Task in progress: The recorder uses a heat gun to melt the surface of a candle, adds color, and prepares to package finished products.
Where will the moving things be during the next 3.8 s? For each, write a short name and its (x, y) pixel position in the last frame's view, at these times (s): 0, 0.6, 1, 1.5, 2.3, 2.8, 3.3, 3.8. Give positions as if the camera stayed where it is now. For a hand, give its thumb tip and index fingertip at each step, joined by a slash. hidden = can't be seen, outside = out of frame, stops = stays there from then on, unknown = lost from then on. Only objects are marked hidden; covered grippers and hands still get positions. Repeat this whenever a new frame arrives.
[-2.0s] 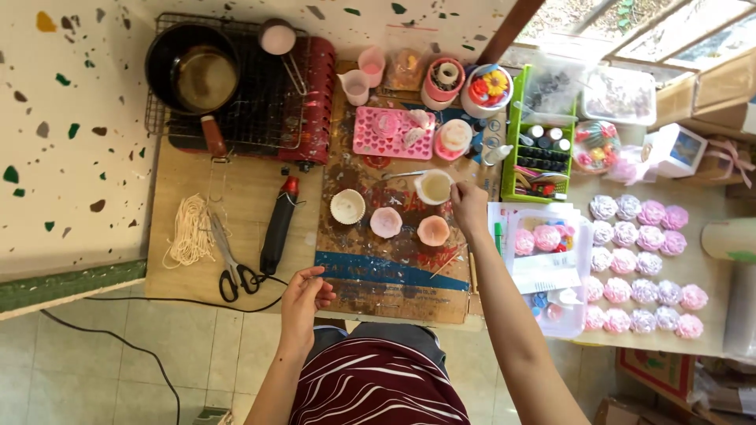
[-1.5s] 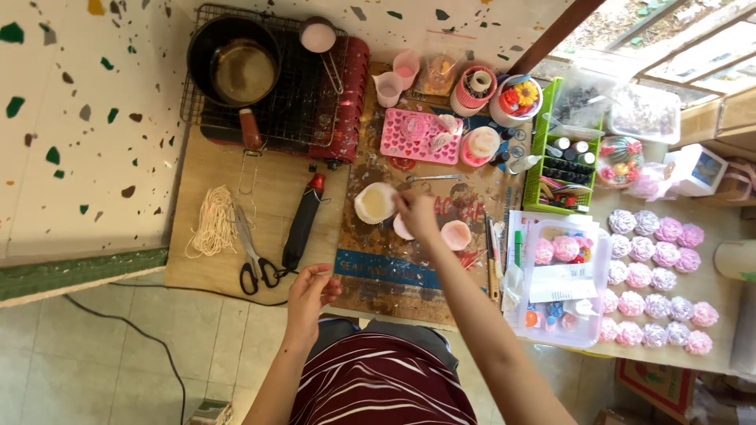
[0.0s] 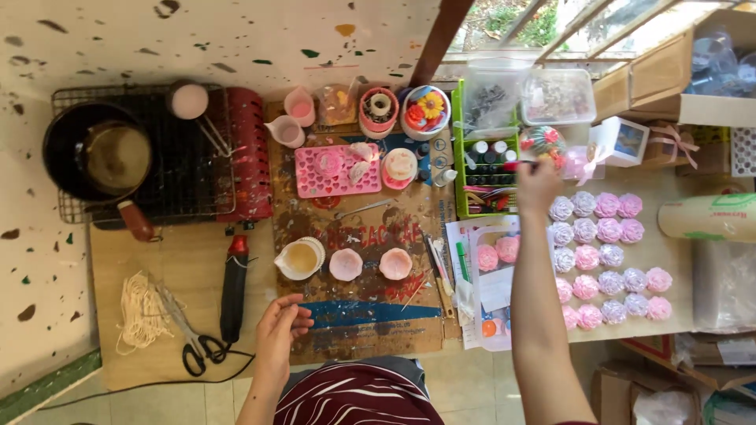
small red dye bottle: (513, 166) (372, 270) (316, 317) (303, 328) (275, 270) (292, 255) stops
black dye bottle cap: (528, 166) (389, 265) (341, 301) (329, 325) (371, 311) (391, 315) (396, 317) (395, 319)
left hand: (293, 306)/(301, 298) (332, 326)/(319, 300) (308, 336)/(300, 320) (285, 332)/(294, 326) (278, 271)/(279, 264) (302, 257)/(290, 253) stops
right hand: (526, 162)/(532, 165) (392, 267)/(386, 263) (348, 289)/(355, 317) (336, 321)/(337, 328) (370, 320)/(373, 304) (388, 321)/(393, 308) (392, 324)/(398, 311) (392, 324)/(399, 311)

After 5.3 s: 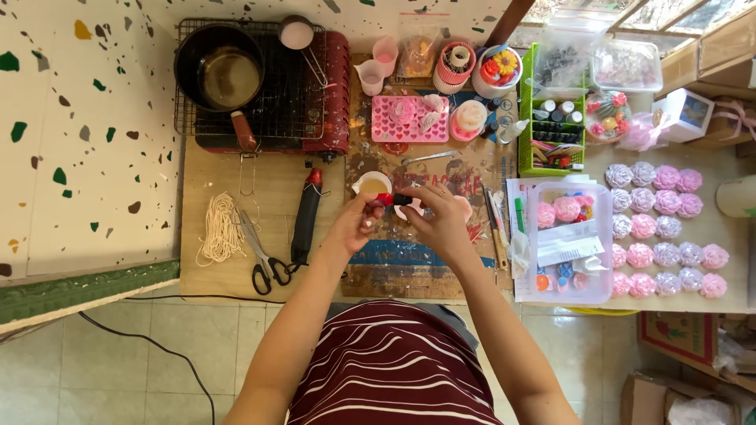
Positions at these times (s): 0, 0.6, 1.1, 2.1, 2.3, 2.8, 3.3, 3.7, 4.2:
small red dye bottle: (384, 199) (434, 242) (571, 132) hidden hidden hidden hidden hidden hidden
black dye bottle cap: (402, 199) (452, 239) hidden hidden hidden hidden hidden hidden hidden
small metal spoon: (428, 157) (428, 157) (428, 157) (421, 151) (424, 141) (374, 180) (364, 182) hidden hidden
left hand: (373, 192)/(379, 202) (423, 238)/(425, 249) (473, 188)/(456, 171) (338, 205)/(354, 218) (323, 223)/(337, 229) (368, 203)/(343, 178) (369, 203)/(342, 176) (367, 203)/(341, 177) (361, 201)/(346, 178)
right hand: (403, 209)/(402, 191) (450, 247)/(450, 233) (585, 138)/(585, 141) (446, 150)/(441, 139) (446, 149)/(445, 143) (380, 181)/(381, 178) (371, 181)/(367, 177) (368, 182)/(365, 180) (372, 187)/(379, 187)

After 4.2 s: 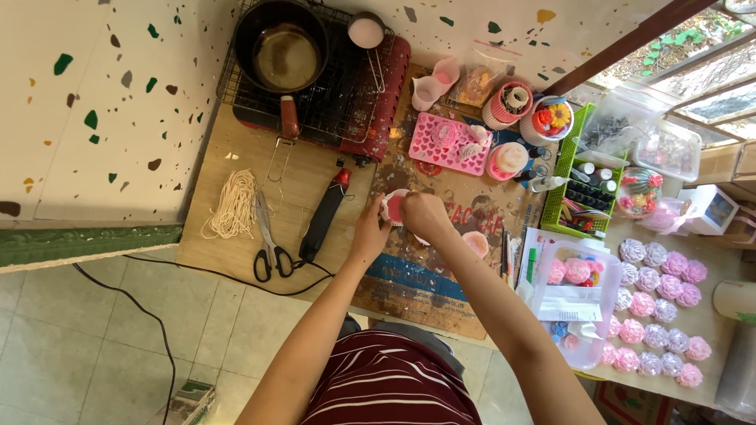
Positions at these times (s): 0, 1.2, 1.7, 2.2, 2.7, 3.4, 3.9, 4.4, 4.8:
small metal spoon: hidden hidden hidden hidden hidden (411, 210) (460, 188) (449, 182) (449, 182)
right hand: (407, 210)/(412, 212) (398, 215)/(402, 218) (396, 209)/(397, 206) (397, 214)/(402, 216) (399, 203)/(403, 206) (418, 220)/(416, 212) (481, 199)/(474, 196) (411, 225)/(414, 199) (426, 216)/(428, 209)

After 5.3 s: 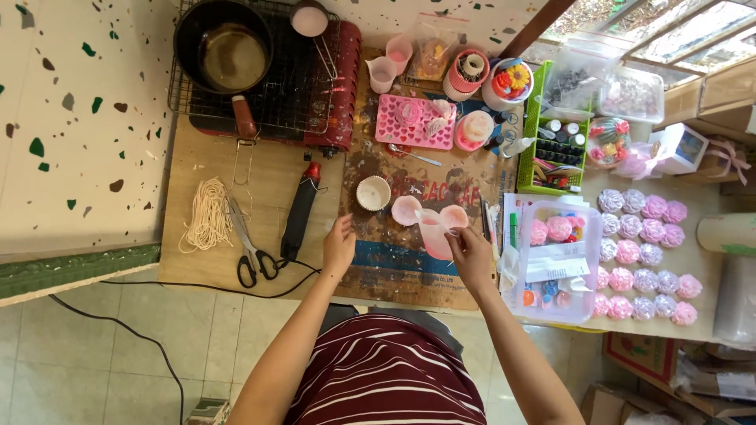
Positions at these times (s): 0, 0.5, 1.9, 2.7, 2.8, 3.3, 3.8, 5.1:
translucent plastic measuring cup: (435, 234) (435, 240) (484, 249) (477, 251) (477, 252) (475, 254) (477, 252) (482, 249)
left hand: (351, 232)/(348, 216) (389, 233)/(383, 218) (439, 239)/(447, 238) (405, 253)/(415, 253) stops
right hand: (448, 234)/(452, 233) (449, 246)/(452, 243) (500, 253)/(504, 253) (489, 249)/(492, 248) (489, 250)/(492, 248) (487, 249)/(490, 249) (488, 249)/(490, 249) (494, 246)/(496, 246)

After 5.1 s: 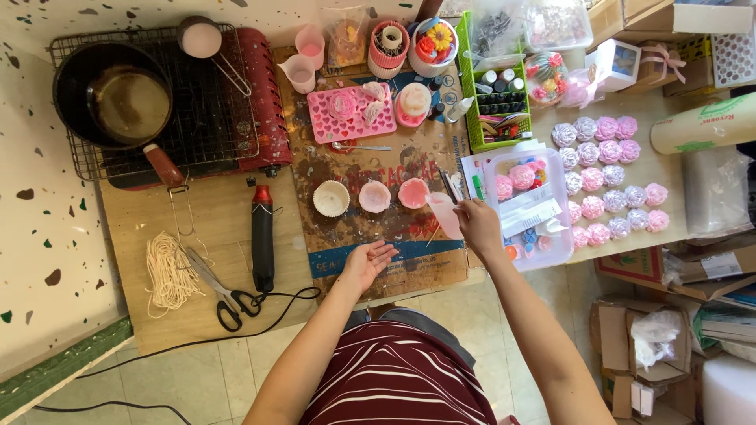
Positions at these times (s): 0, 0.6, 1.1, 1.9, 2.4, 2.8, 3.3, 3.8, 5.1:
translucent plastic measuring cup: (445, 215) (435, 222) (402, 228) (399, 229) (397, 231) (398, 231) (399, 230) (400, 230) (433, 211)
right hand: (456, 209)/(459, 208) (451, 220)/(456, 217) (412, 220)/(415, 217) (405, 219)/(410, 217) (404, 220)/(410, 219) (404, 219)/(411, 221) (405, 218)/(411, 217) (406, 216)/(411, 216) (450, 213)/(455, 211)

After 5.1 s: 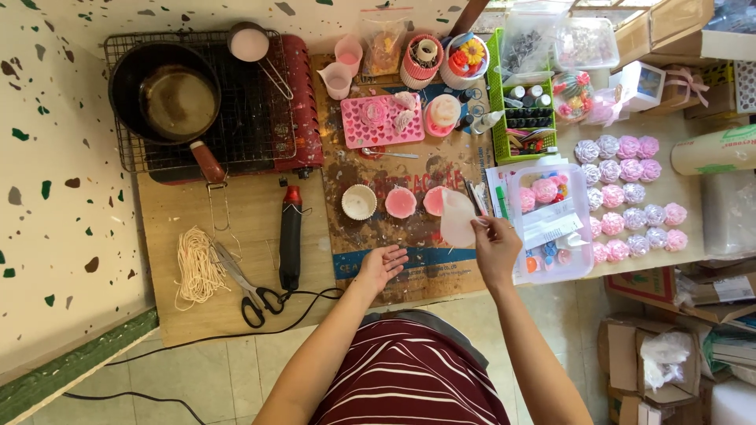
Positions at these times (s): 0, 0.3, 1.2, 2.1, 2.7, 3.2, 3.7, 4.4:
translucent plastic measuring cup: (458, 218) (491, 204) (505, 257) (456, 248) (446, 233) (442, 236) stops
left hand: (389, 251)/(398, 246) (387, 254)/(395, 246) (393, 262)/(405, 258) (387, 287)/(399, 271) (391, 291)/(404, 277) stops
right hand: (476, 221)/(480, 220) (514, 210)/(519, 207) (542, 259)/(549, 261) (476, 240)/(479, 240) (459, 223)/(461, 222) (453, 225)/(453, 226) (452, 224)/(450, 223) (448, 223)/(447, 222)

